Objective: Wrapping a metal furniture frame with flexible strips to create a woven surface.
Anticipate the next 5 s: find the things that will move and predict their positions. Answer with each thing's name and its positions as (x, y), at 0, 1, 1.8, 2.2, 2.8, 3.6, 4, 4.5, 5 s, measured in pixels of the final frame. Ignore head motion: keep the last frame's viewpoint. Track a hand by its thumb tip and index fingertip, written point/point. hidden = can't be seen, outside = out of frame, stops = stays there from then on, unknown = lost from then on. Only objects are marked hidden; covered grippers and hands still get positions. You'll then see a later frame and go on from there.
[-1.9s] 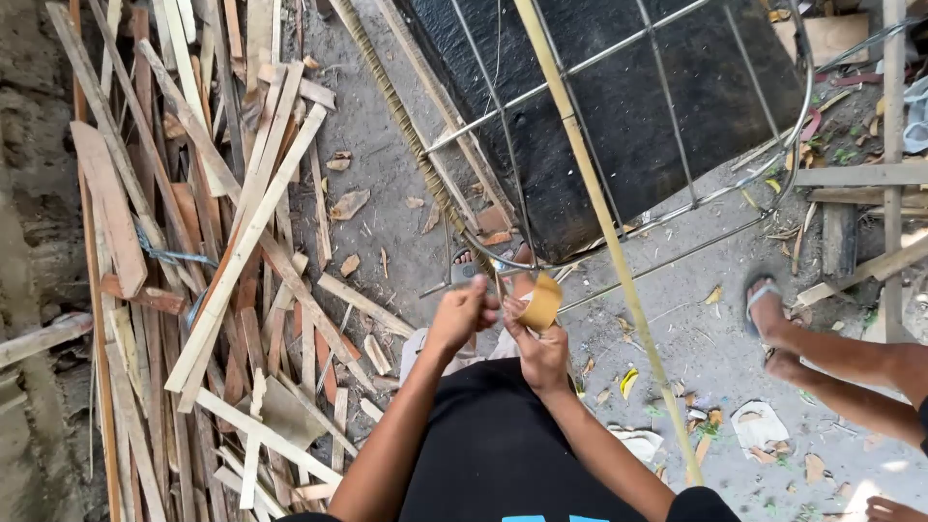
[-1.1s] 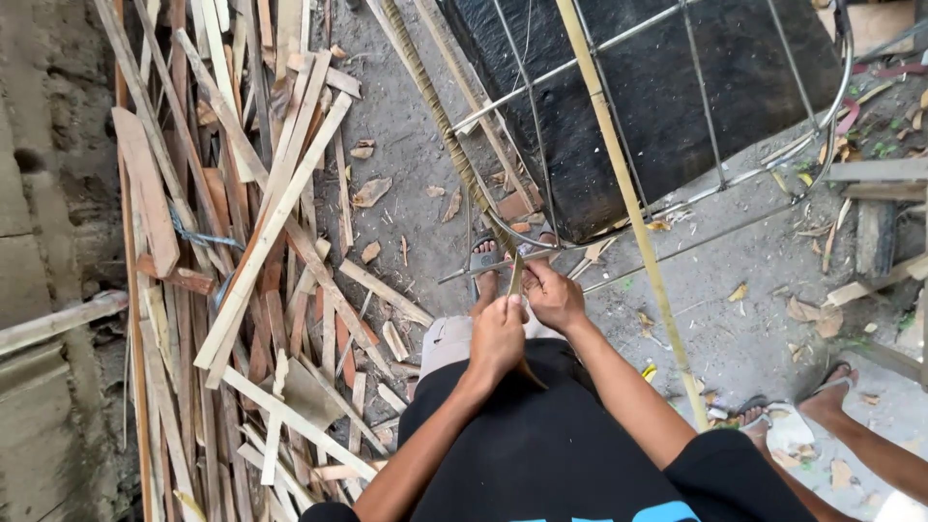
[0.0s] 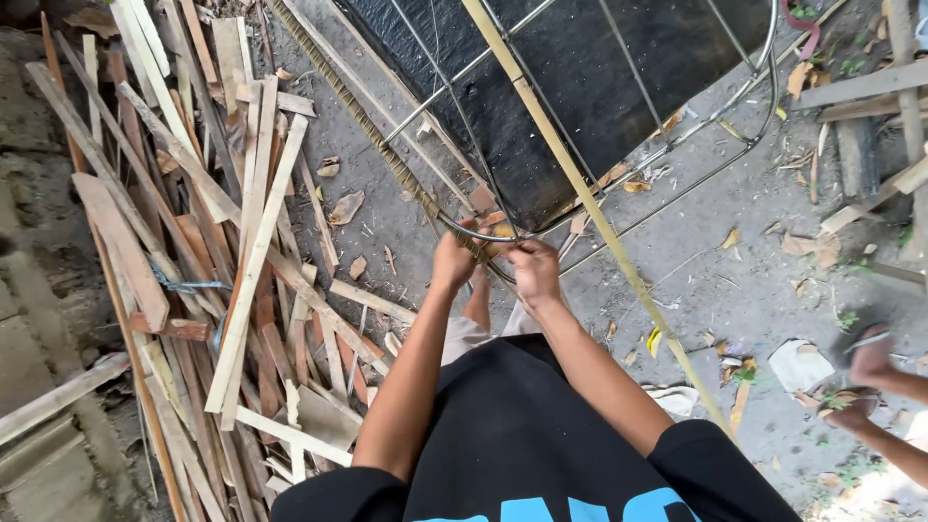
tan flexible wrapping strip: (490, 254) (488, 289) (481, 289) (492, 259) (499, 288) (491, 292) (491, 280) (502, 273) (506, 293)
left hand: (493, 231)/(479, 221) (499, 297)/(512, 330) (491, 265)/(489, 285) (501, 258)/(516, 257) (515, 286)/(521, 304) (488, 307)/(512, 329) (480, 278)/(489, 300) (511, 278)/(517, 274) (496, 267)/(511, 307)
right hand: (494, 241)/(496, 244) (496, 282)/(489, 265) (490, 270)/(494, 273) (502, 263)/(510, 264) (506, 340)/(505, 323) (489, 286)/(496, 275) (492, 289)/(499, 266) (513, 284)/(507, 272) (509, 317)/(520, 318)

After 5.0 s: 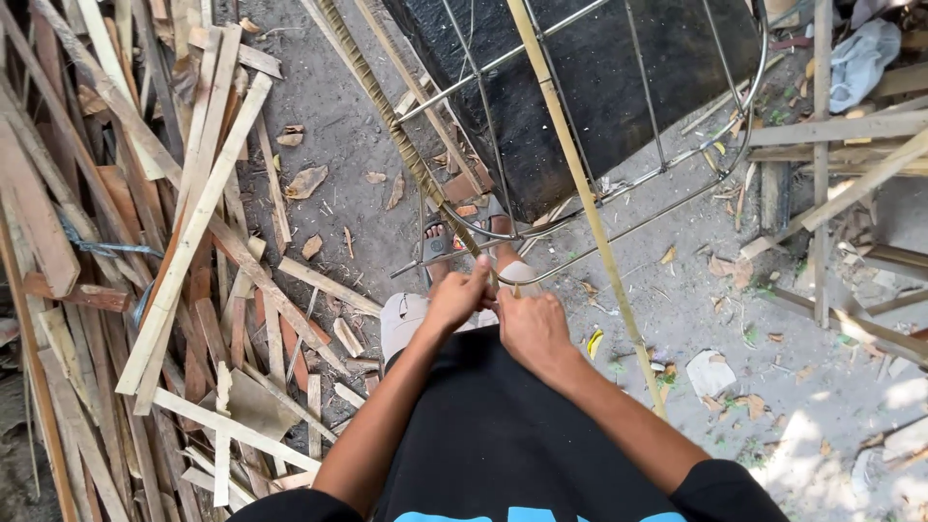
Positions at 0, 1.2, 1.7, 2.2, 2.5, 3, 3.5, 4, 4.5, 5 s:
left hand: (487, 258)/(496, 299) (469, 296)/(468, 326) (485, 268)/(471, 280) (490, 267)/(478, 254) (478, 272)/(482, 282) (497, 284)/(491, 298) (505, 300)/(505, 325) (485, 281)/(482, 297) (498, 277)/(478, 277) (510, 273)/(507, 303)
right hand: (498, 307)/(508, 310) (492, 284)/(503, 279) (507, 270)/(508, 267) (501, 277)/(504, 263) (511, 286)/(518, 287) (509, 298)/(503, 265) (498, 289)/(510, 286) (502, 283)/(518, 293) (509, 286)/(495, 255) (513, 298)/(526, 296)

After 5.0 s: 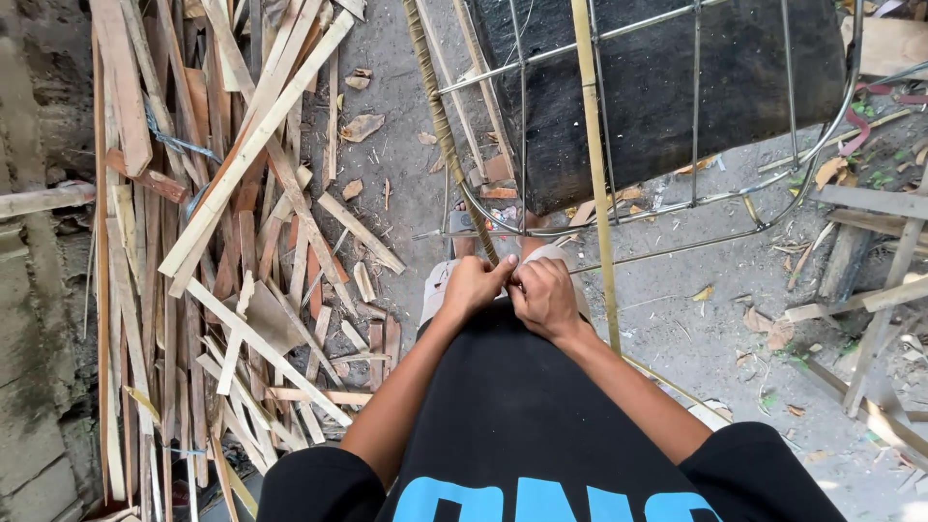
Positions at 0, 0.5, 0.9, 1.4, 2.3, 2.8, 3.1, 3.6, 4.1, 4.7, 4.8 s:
left hand: (512, 259)/(502, 288) (510, 276)/(505, 292) (494, 286)/(489, 299) (485, 268)/(480, 268) (502, 272)/(490, 266) (507, 269)/(508, 262) (508, 255)/(513, 263) (512, 260)/(512, 265) outside outside outside
right hand: (508, 284)/(521, 286) (512, 281)/(521, 279) (511, 281)/(521, 282) (508, 262)/(506, 266) (506, 253)/(509, 258) (513, 271)/(516, 269) (511, 282)/(515, 271) (518, 278)/(524, 285) (509, 275)/(514, 284) (503, 271)/(509, 279) (503, 271)/(511, 281)

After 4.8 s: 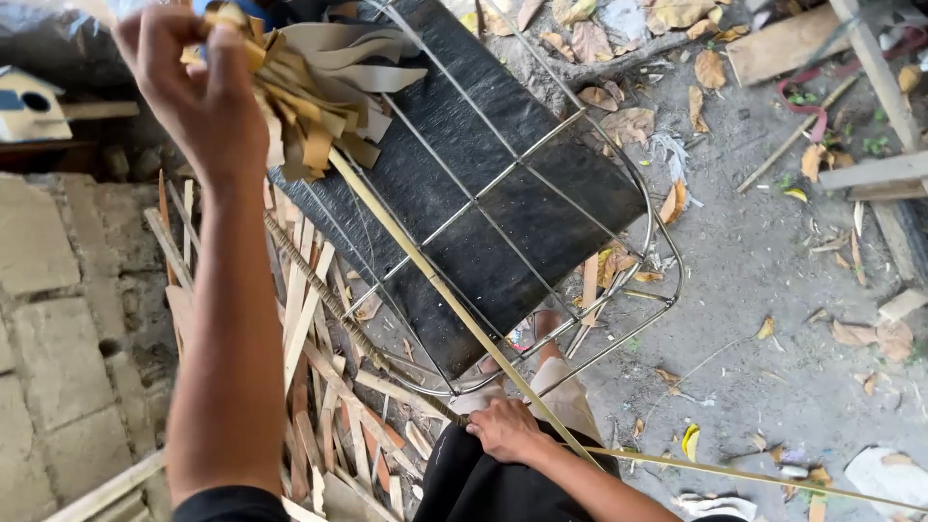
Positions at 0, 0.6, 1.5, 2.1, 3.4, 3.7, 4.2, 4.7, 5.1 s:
tan flexible wrapping strip: (239, 43) (350, 440) (477, 428) (474, 442) (491, 420) (475, 414) (479, 430) (480, 440) (463, 457)
left hand: (223, 39)/(206, 58) (280, 401)/(295, 397) (477, 428)/(478, 426) (461, 467)/(464, 491) (484, 394)/(479, 403) (462, 414)/(475, 440) (460, 418)/(430, 388) (480, 436)/(480, 446) (446, 478)/(450, 504)
right hand: (467, 427)/(483, 431) (475, 430)/(483, 429) (485, 424)/(486, 419) (486, 421)/(496, 416) (489, 419)/(496, 421) (483, 425)/(487, 421) (486, 426)/(471, 419) (483, 424)/(467, 409) (485, 425)/(476, 413)

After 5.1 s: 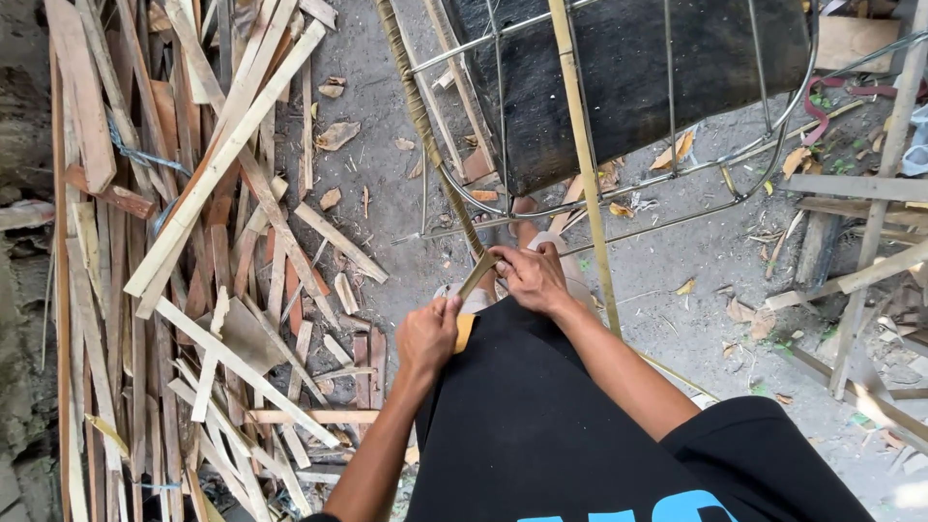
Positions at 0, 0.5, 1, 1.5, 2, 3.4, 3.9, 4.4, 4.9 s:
tan flexible wrapping strip: (471, 287) (492, 256) (493, 264) (508, 322) (484, 292) (520, 268) (505, 282) (511, 330) (526, 246)
left hand: (459, 298)/(447, 327) (492, 243)/(493, 246) (480, 247)/(476, 248) (498, 283)/(505, 292) (478, 316)/(488, 334) (474, 262)/(503, 291) (512, 296)/(532, 303) (492, 263)/(453, 251) (534, 258)/(539, 243)
right hand: (500, 265)/(490, 252) (510, 265)/(490, 232) (510, 257)/(513, 264) (521, 336)/(528, 324) (504, 286)/(517, 277) (537, 300)/(546, 289) (519, 298)/(513, 273) (505, 288)/(526, 287) (490, 250)/(511, 266)

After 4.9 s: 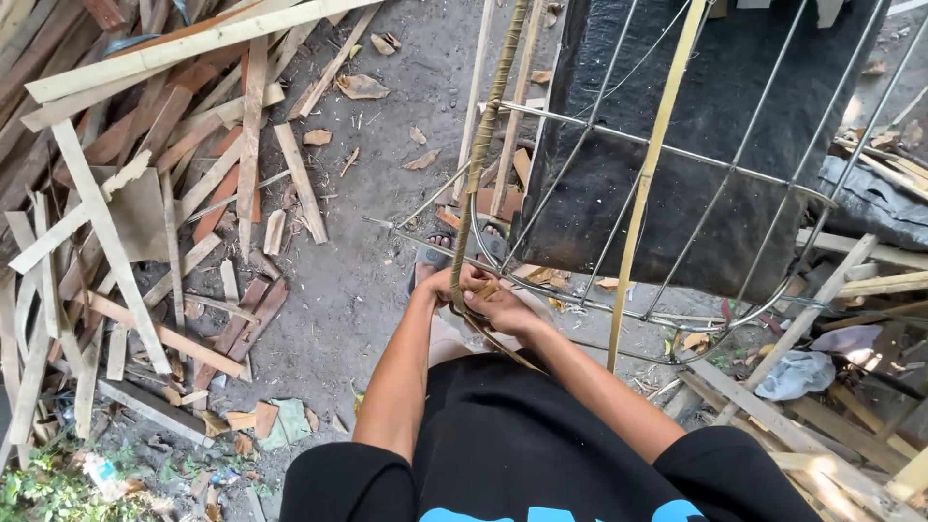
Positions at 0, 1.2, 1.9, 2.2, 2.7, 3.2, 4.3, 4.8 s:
tan flexible wrapping strip: (483, 293) (469, 346) (477, 283) (471, 289) (486, 277) (478, 367) (472, 281) (472, 273)
left hand: (480, 305)/(490, 294) (447, 341)/(464, 353) (483, 288)/(485, 291) (440, 269)/(423, 266) (483, 292)/(467, 295) (463, 343)/(471, 376) (436, 274)/(427, 275) (488, 288)/(481, 306)
right hand: (456, 282)/(464, 304) (463, 300)/(460, 308) (463, 290)/(476, 318) (460, 295)/(470, 320) (467, 305)/(484, 330) (470, 311)/(454, 297) (465, 303)/(474, 314) (481, 313)/(478, 319)

